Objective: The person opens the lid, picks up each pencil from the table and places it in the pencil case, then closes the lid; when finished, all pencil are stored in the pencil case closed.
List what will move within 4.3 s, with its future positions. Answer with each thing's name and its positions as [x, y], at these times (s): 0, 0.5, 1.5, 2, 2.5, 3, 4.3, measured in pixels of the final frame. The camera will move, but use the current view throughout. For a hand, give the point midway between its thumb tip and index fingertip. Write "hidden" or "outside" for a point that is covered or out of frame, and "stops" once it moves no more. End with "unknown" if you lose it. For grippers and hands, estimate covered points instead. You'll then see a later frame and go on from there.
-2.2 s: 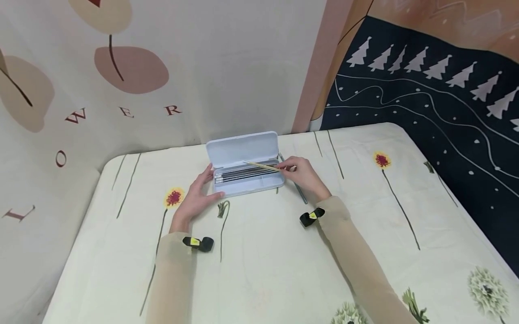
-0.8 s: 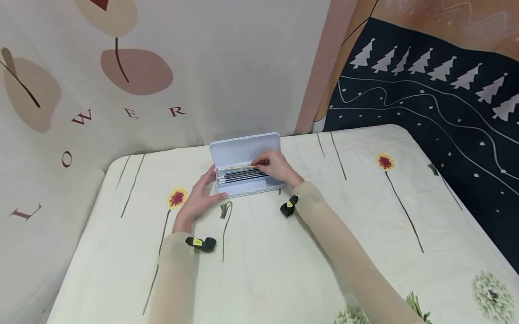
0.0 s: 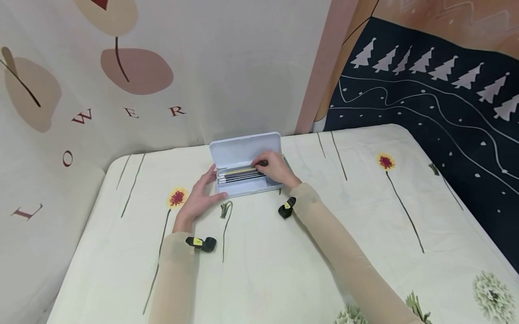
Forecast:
teal green pencil: [296, 181] [296, 181] [296, 181] [296, 181] [296, 181] [296, 179] [302, 170]
right hand: [247, 166] [254, 164] [284, 163] [293, 170] [289, 175] [289, 176] [300, 174]

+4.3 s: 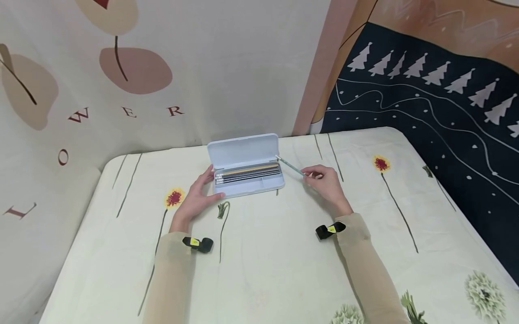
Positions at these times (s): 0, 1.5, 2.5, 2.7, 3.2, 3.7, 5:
teal green pencil: [299, 171] [247, 174] stops
left hand: [210, 179] [210, 179] [210, 179] [210, 179] [208, 176] [203, 159] [204, 167]
right hand: [297, 175] [249, 174] [243, 171] [248, 168] [269, 161] [275, 147] [275, 157]

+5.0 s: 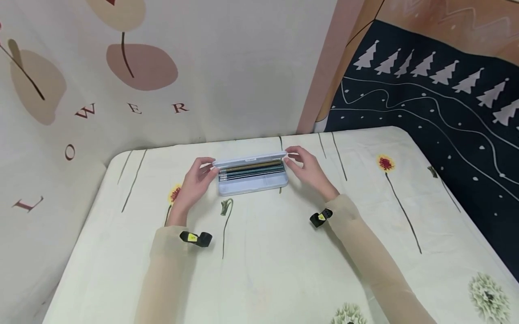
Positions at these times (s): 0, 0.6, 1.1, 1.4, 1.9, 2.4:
left hand: [208, 164] [213, 180] [219, 181] [222, 174] unknown
right hand: [278, 155] [279, 168] [277, 173] [266, 172] [254, 173] unknown

